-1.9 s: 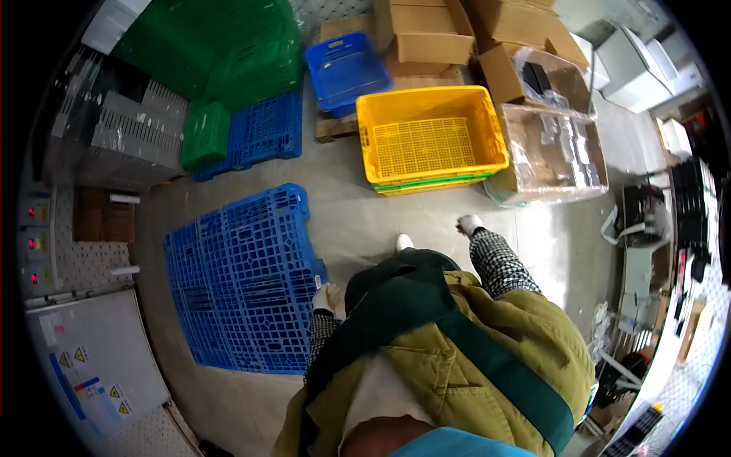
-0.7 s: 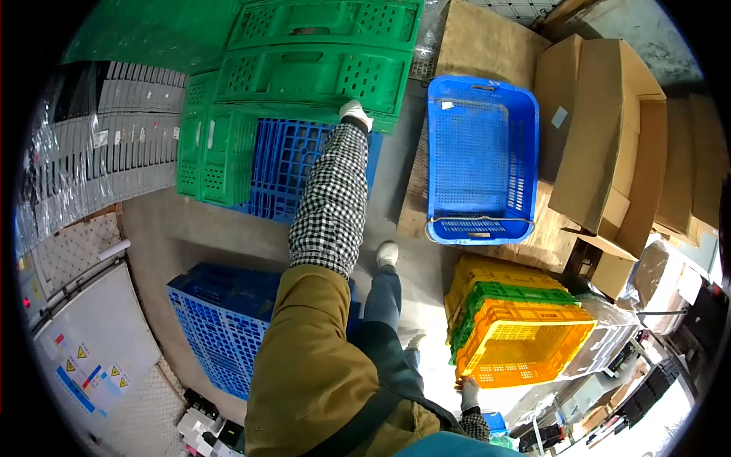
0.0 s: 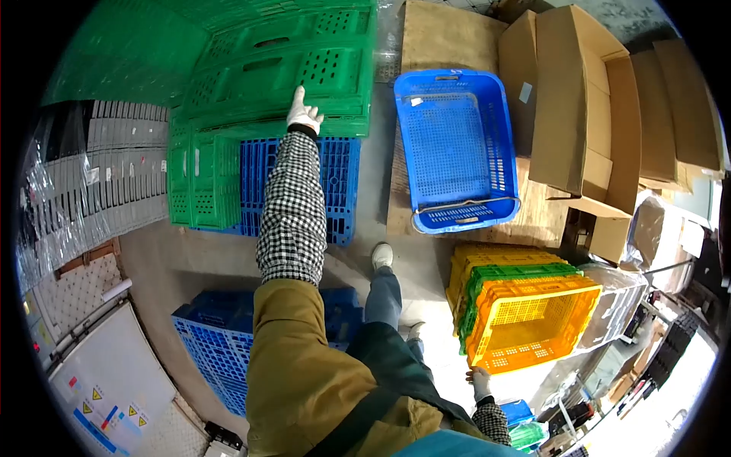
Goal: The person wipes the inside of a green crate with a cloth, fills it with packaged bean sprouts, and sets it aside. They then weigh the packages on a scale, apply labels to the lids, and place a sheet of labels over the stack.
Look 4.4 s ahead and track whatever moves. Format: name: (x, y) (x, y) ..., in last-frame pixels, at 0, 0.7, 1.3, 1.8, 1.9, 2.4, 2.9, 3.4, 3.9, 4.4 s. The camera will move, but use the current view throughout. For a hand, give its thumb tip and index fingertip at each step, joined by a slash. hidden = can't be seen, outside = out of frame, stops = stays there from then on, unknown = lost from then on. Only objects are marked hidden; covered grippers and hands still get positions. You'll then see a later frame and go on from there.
green folding crate with yellow latches: (278, 71) outside outside outside outside outside outside outside outside (524, 455)
left hand: (300, 89)/(310, 103) (396, 401)/(404, 372) outside outside outside outside (559, 450)/(559, 441) outside stops
right hand: (473, 368)/(468, 368) (499, 406)/(490, 406) outside outside outside outside outside outside outside outside

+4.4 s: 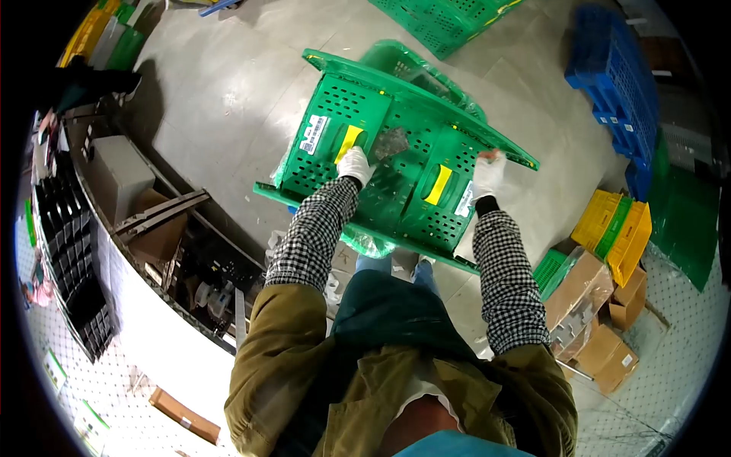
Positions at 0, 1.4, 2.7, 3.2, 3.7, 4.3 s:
dark blue cloth: hidden hidden (290, 287) (374, 310) (408, 298) (454, 303)
left hand: (373, 164)/(356, 152) (295, 210)/(296, 203) (287, 305)/(284, 302) (356, 329)/(360, 321) (397, 311)/(405, 317) (460, 322)/(448, 316)
right hand: (482, 153)/(488, 150) (462, 140)/(465, 131) (413, 87)/(415, 82) (507, 219)/(506, 219) (438, 224)/(437, 223) (467, 280)/(461, 280)

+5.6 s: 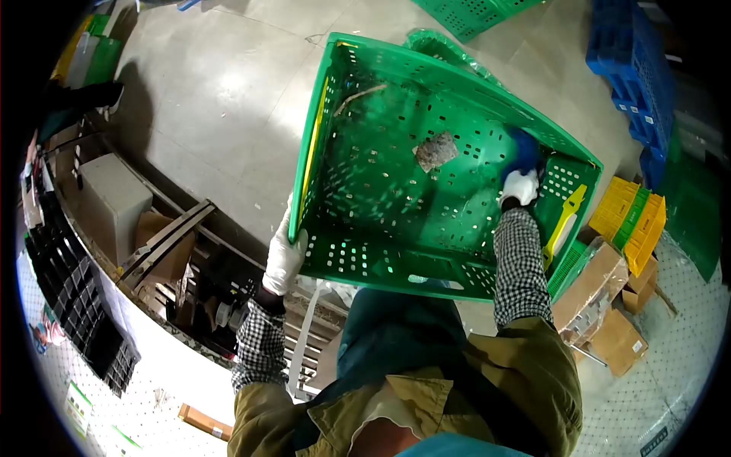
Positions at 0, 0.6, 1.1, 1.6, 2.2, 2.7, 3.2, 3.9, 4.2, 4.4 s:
dark blue cloth: (521, 154) (365, 85) (357, 111) (354, 112) (339, 127) (448, 235) (372, 99) (400, 97) (384, 97) (389, 95)
right hand: (503, 166)/(511, 159) (375, 100)/(373, 71) (371, 111)/(359, 99) (367, 110)/(358, 100) (354, 160)/(351, 148) (459, 245)/(449, 241) (366, 103)/(366, 97) (418, 106)/(413, 93) (370, 111)/(360, 103) (360, 92)/(358, 87)

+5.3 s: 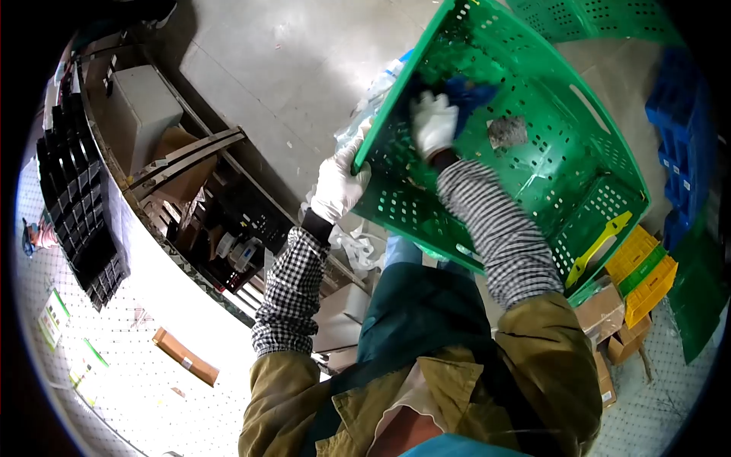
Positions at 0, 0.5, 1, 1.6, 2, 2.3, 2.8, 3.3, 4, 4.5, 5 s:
green folding crate with yellow latches: (500, 143) (509, 149) (498, 159) (493, 171) (491, 168) (496, 170) (495, 171) (499, 161) (506, 156) (507, 159) (506, 176)
dark blue cloth: (455, 97) (438, 158) (564, 146) (534, 228) (456, 203) (515, 241) (504, 236) (444, 184) (424, 109) (405, 148) (558, 370)
right hand: (420, 121)/(418, 114) (436, 188)/(429, 184) (558, 158)/(559, 153) (526, 244)/(540, 238) (475, 224)/(468, 214) (515, 252)/(513, 243) (508, 251)/(502, 237) (453, 203)/(445, 198) (435, 109)/(432, 101) (407, 180)/(401, 171) (573, 361)/(577, 353)

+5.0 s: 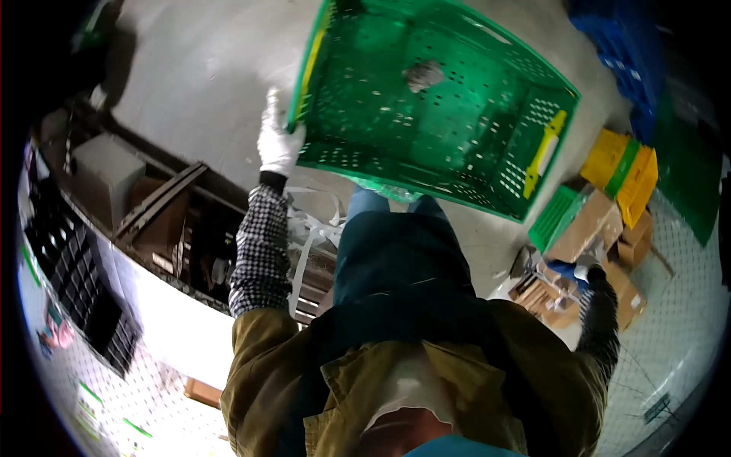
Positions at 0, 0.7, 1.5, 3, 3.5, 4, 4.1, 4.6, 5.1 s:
dark blue cloth: (564, 271) (456, 161) (392, 240) hidden hidden hidden hidden (377, 175) (377, 175)
black tray of bean sprouts: hidden hidden (363, 394) (363, 394) (358, 385) (346, 366) (347, 365) (337, 374) (444, 117)
black tray of bean sprouts: hidden hidden (347, 404) (347, 404) (340, 397) (320, 376) (321, 374) (301, 374) (463, 79)
black tray of bean sprouts: hidden hidden (378, 405) (378, 405) (369, 404) (356, 394) (355, 381) (365, 389) (337, 374)
black tray of bean sprouts: hidden hidden (357, 413) (357, 413) (357, 413) (354, 412) (353, 403) (361, 411) (295, 383)
left hand: (297, 122)/(276, 90) (459, 253)/(462, 239) (427, 330)/(415, 325) (385, 410)/(386, 416) (362, 408)/(363, 413) (365, 415)/(370, 408) (366, 404)/(371, 399) (365, 411)/(367, 409) (302, 399)/(301, 392)
right hand: (576, 256)/(576, 249) (474, 177)/(468, 169) (402, 283)/(398, 265) (344, 402)/(337, 400) (332, 397)/(327, 392) (316, 383)/(310, 378) (316, 382)/(310, 377) (305, 387)/(300, 386) (494, 114)/(494, 108)

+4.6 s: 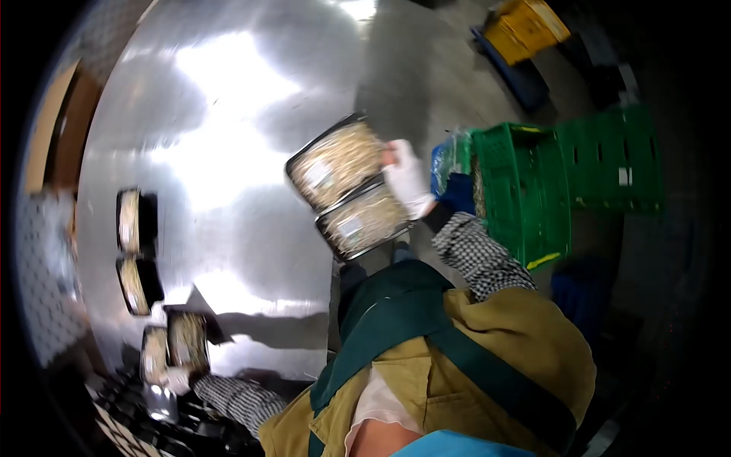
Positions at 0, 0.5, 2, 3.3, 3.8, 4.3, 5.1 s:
black tray of bean sprouts: (363, 221) (534, 205) (531, 155) stops
black tray of bean sprouts: (335, 163) (553, 201) (544, 156) stops
black tray of bean sprouts: (188, 339) (418, 202) (537, 194) stops
black tray of bean sprouts: (155, 354) (423, 135) (547, 192) stops
black tray of bean sprouts: (137, 284) (137, 284) (137, 284) (179, 294) (482, 180) (558, 182) hidden
black tray of bean sprouts: (132, 221) (132, 221) (132, 221) (410, 142) (487, 152) (519, 158) (519, 158)
left hand: (161, 360)/(163, 362) (394, 146)/(383, 149) (506, 175)/(499, 160) (189, 329)/(180, 326) (478, 184)/(465, 171) (558, 171)/(549, 161) (538, 246)/(532, 237)
right hand: (390, 156)/(394, 146) (561, 216)/(559, 217) (541, 161)/(539, 160) (435, 163)/(423, 155) (548, 202)/(547, 204) (567, 188)/(553, 182) (534, 202)/(531, 196)

